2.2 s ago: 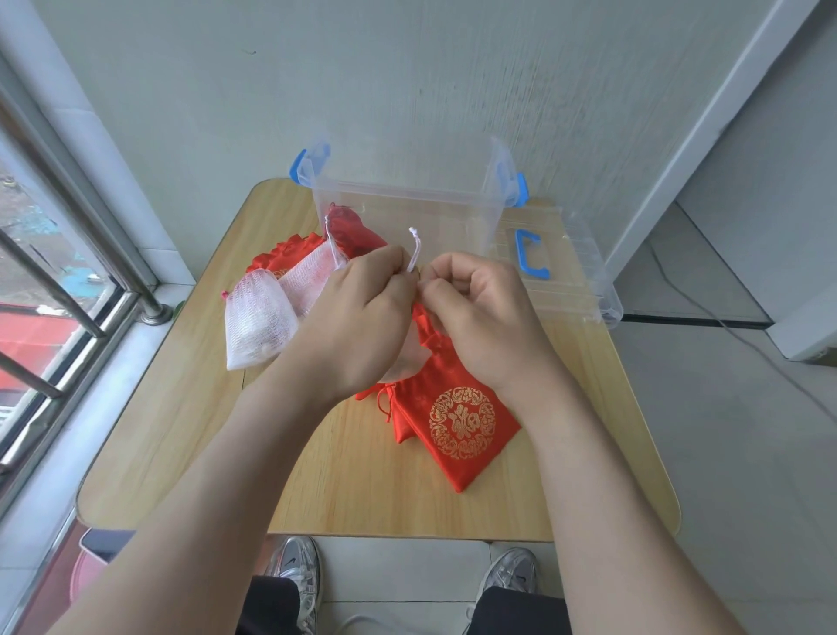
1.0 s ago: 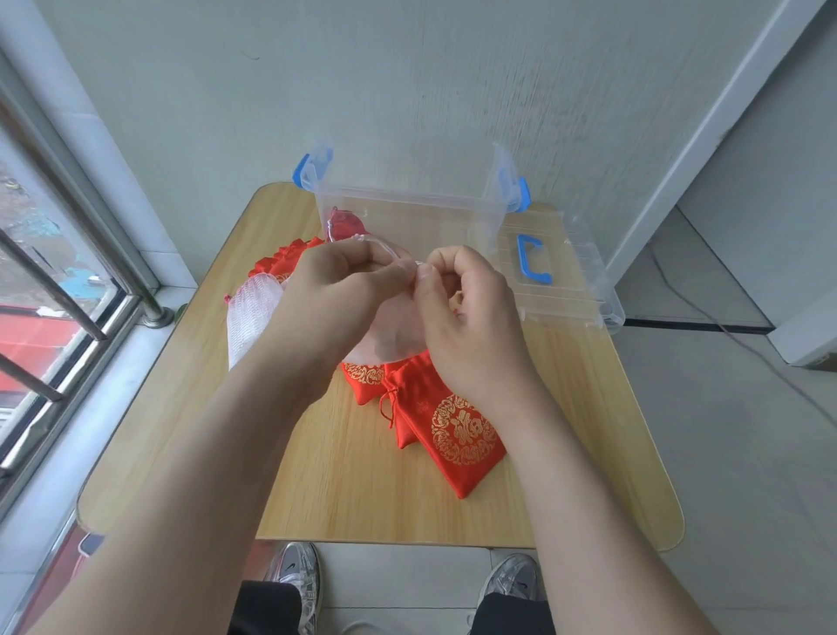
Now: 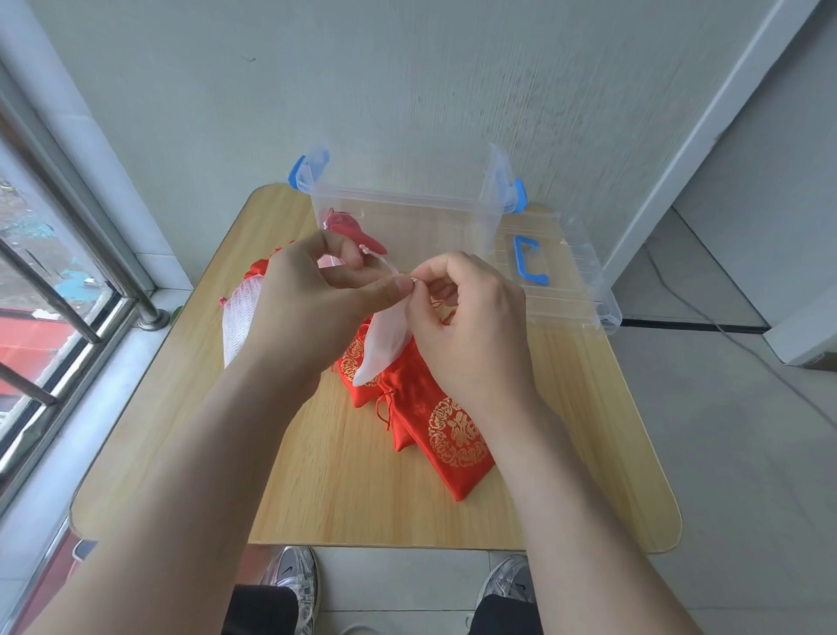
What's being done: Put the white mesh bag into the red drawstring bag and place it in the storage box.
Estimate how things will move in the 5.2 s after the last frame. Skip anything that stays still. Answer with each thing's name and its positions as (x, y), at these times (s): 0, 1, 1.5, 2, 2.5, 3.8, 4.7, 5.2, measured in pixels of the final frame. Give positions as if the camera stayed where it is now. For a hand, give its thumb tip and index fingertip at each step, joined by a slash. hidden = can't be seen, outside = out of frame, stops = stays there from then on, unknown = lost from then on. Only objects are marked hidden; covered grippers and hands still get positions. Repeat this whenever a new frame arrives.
white mesh bag with white drawstring: (385, 339) (394, 344) (386, 344) (381, 354) (389, 363) (377, 351) (380, 346) (378, 355)
left hand: (407, 286)/(364, 280) (402, 282)/(417, 293) (405, 285)/(406, 291) (399, 294)/(408, 306) (406, 297)/(420, 305) (400, 291)/(397, 303) (388, 288)/(387, 289) (388, 295)/(376, 313)
right hand: (422, 284)/(421, 289) (425, 287)/(417, 278) (424, 286)/(420, 280) (410, 302)/(412, 307) (412, 298)/(422, 317) (419, 290)/(409, 307) (410, 289)/(403, 292) (404, 289)/(391, 300)

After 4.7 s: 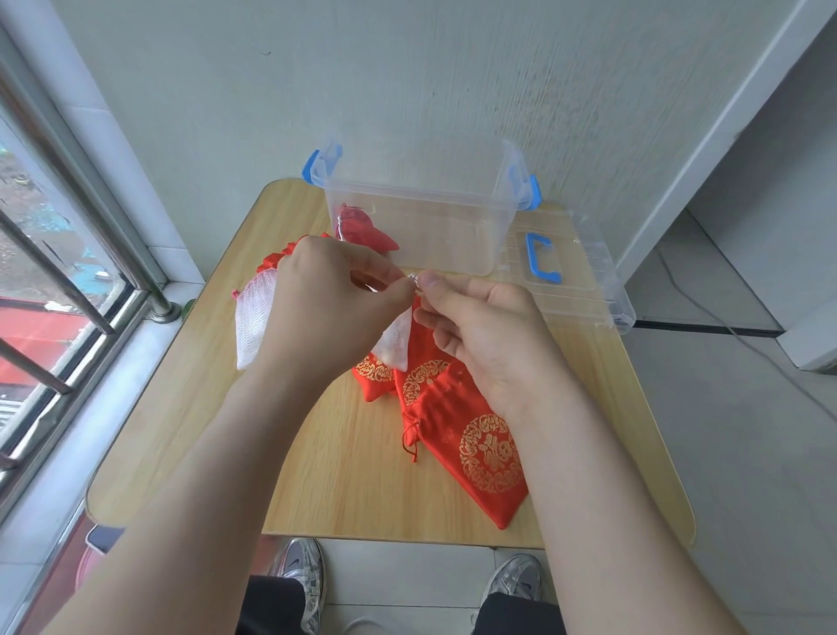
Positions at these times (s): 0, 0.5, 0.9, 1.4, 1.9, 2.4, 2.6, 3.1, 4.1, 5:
white mesh bag with white drawstring: (394, 340) (392, 349) (387, 361) (400, 331) (386, 323) (385, 332) (383, 344) (383, 347) (387, 293) (386, 144)
white mesh bag with white drawstring: (319, 265) (319, 265) (319, 265) (319, 265) (319, 265) (319, 265) (319, 265) (319, 265) (319, 265) (337, 265)
left hand: (403, 282)/(402, 283) (403, 289)/(391, 307) (405, 295)/(394, 301) (385, 275)/(384, 298) (382, 269)/(389, 285) (384, 278)/(384, 296) (387, 287)/(376, 297) (401, 303)/(406, 278) (326, 230)/(354, 234) (360, 269)/(334, 267)
right hand: (425, 284)/(417, 286) (419, 283)/(405, 294) (420, 288)/(403, 319) (414, 265)/(398, 295) (403, 260)/(391, 284) (400, 273)/(399, 320) (396, 284)/(400, 307) (412, 299)/(416, 311) (408, 251)/(415, 262) (397, 145)/(405, 146)

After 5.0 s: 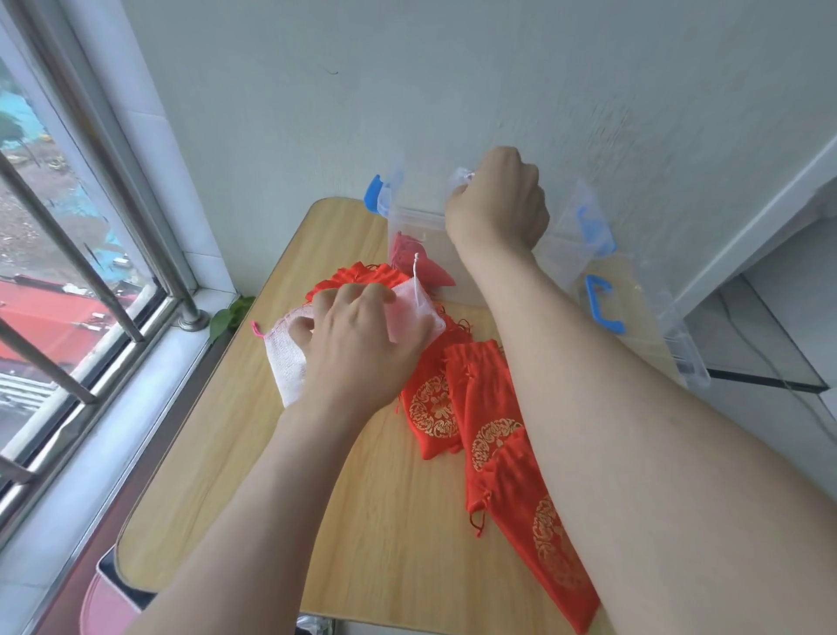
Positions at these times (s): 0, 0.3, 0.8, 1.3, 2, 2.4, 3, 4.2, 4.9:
white mesh bag with white drawstring: (463, 179) (466, 196) (471, 229) (479, 274) stops
white mesh bag with white drawstring: (411, 312) (412, 310) (453, 317) (476, 337) (477, 334) (462, 331) (458, 300) (432, 375) (449, 378)
left hand: (428, 313)/(395, 305) (405, 307)/(405, 328) (417, 267)/(411, 317) (414, 287)/(454, 278) (430, 324)/(461, 288) (476, 317)/(498, 281) (447, 301)/(457, 325) (454, 316)/(472, 322) (480, 318)/(473, 349)
right hand: (475, 181)/(483, 183) (462, 197)/(451, 204) (512, 296)/(501, 296) (558, 280)/(522, 287) (595, 280)/(552, 285) (566, 266)/(521, 284) (573, 264)/(531, 271) (479, 326)/(466, 321) (484, 329)/(480, 331)

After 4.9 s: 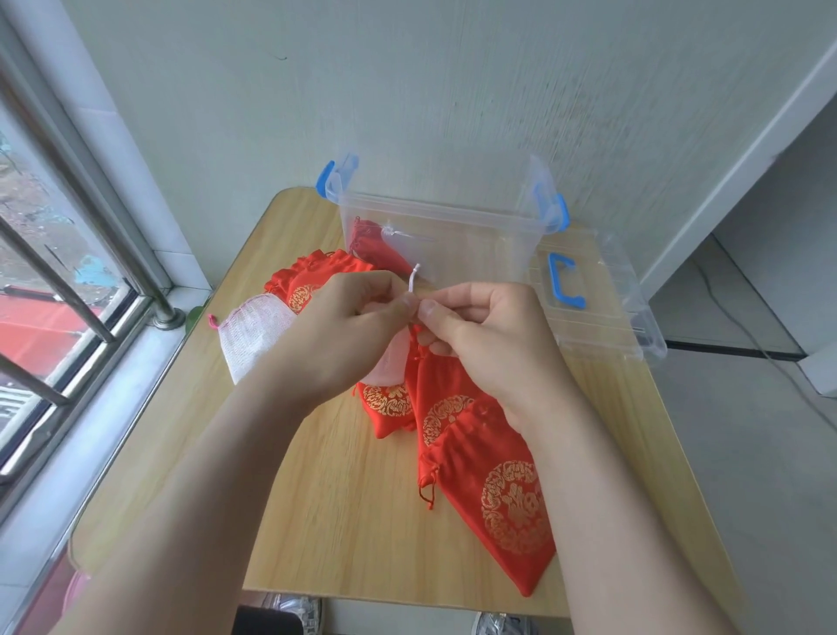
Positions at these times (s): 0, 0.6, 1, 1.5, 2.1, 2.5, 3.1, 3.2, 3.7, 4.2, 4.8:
white mesh bag with white drawstring: (391, 356) (403, 356) (392, 361) (388, 355) (400, 364) (395, 363) (400, 365) (391, 366) (385, 372) (381, 385) (402, 308)
left hand: (417, 295)/(414, 327) (405, 285)/(409, 315) (405, 295)/(414, 302) (396, 296)/(406, 294) (396, 290)/(413, 316) (398, 284)/(411, 319) (421, 306)/(428, 289) (420, 306)/(425, 297) (395, 293)/(407, 305) (411, 291)/(392, 302) (370, 241)/(378, 254)
right hand: (426, 307)/(422, 309) (426, 291)/(418, 308) (423, 302)/(424, 314) (422, 294)/(416, 305) (426, 291)/(418, 291) (411, 297)/(408, 296) (427, 304)/(419, 308) (429, 300)/(421, 310) (455, 303)/(449, 320) (458, 279)/(436, 301) (416, 286)/(428, 257)

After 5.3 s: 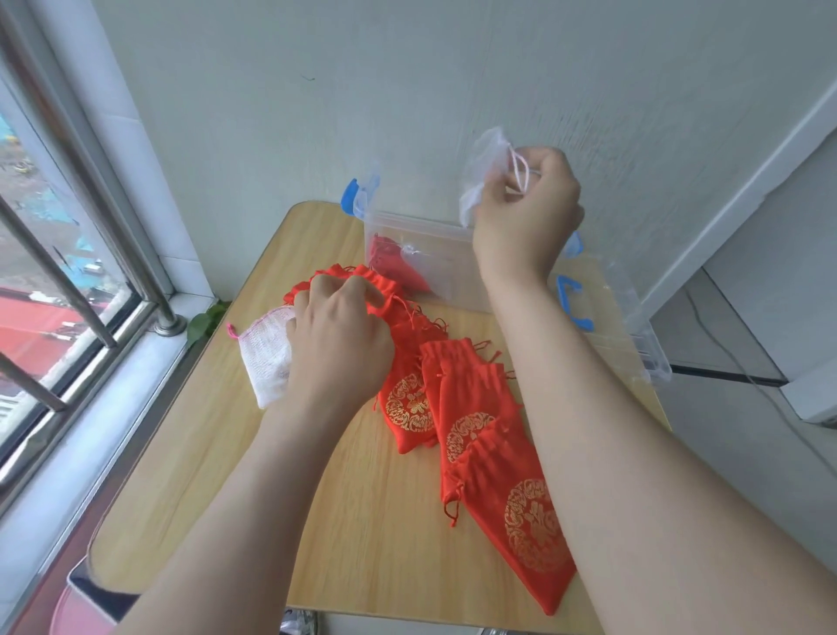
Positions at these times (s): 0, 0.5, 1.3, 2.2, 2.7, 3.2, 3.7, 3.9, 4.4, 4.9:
white mesh bag with white drawstring: (484, 173) (456, 197) (431, 261) stops
white mesh bag with pink drawstring: (267, 355) (267, 355) (259, 321) (493, 342) (488, 333) (472, 340) (428, 433) (414, 436) (450, 344) (482, 325)
left hand: (365, 324)/(378, 302) (358, 324)/(355, 301) (305, 371)/(296, 328) (457, 326)/(485, 300) (445, 284)/(455, 302) (428, 271)/(448, 278) (471, 315)/(473, 360) (474, 322)/(474, 358) (439, 345)/(481, 329) (487, 308)/(467, 352)
right hand: (506, 168)/(509, 166) (472, 202)/(475, 201) (448, 322)/(421, 327) (505, 318)/(483, 313) (519, 302)/(496, 321) (499, 307)/(501, 295) (480, 297)/(458, 300) (489, 308)/(466, 308) (558, 284)/(534, 298) (577, 277)/(550, 291)

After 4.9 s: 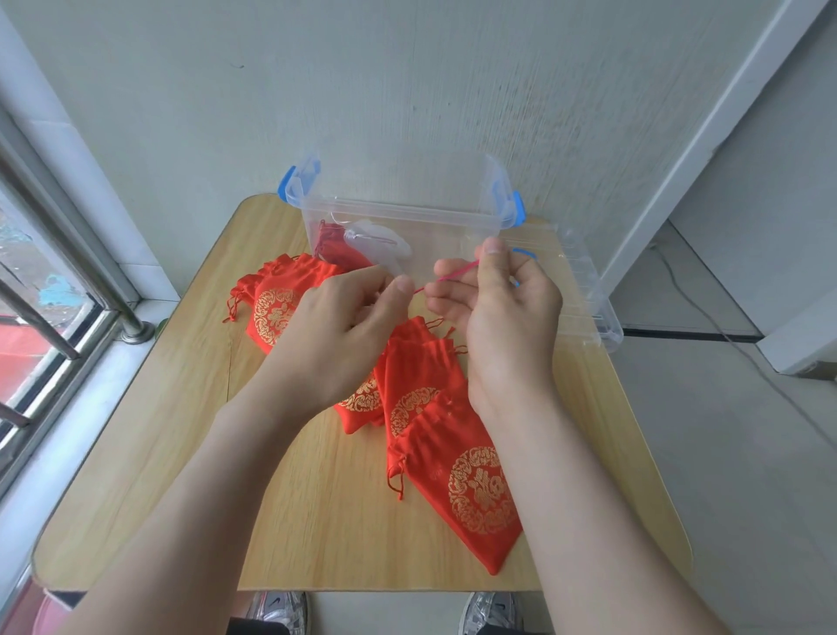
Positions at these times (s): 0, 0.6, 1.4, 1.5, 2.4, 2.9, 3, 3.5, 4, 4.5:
white mesh bag with pink drawstring: (392, 296) (342, 359) (372, 382) (373, 379) (369, 371) (359, 366) (362, 364) (369, 369) (367, 359) (367, 373)
left hand: (407, 280)/(395, 327) (363, 282)/(354, 296) (412, 316)/(419, 320) (410, 304)/(416, 316) (396, 290)/(397, 299) (385, 296)/(387, 294) (388, 296)/(393, 298) (380, 287)/(404, 301) (374, 280)/(390, 306) (384, 296)/(389, 309)
right hand: (497, 242)/(473, 259) (451, 267)/(448, 302) (421, 260)/(419, 282) (433, 259)/(419, 277) (406, 297)/(403, 314) (403, 289)/(390, 311) (404, 291)/(393, 307) (408, 290)/(401, 301) (403, 295)/(391, 286) (395, 317)/(393, 325)

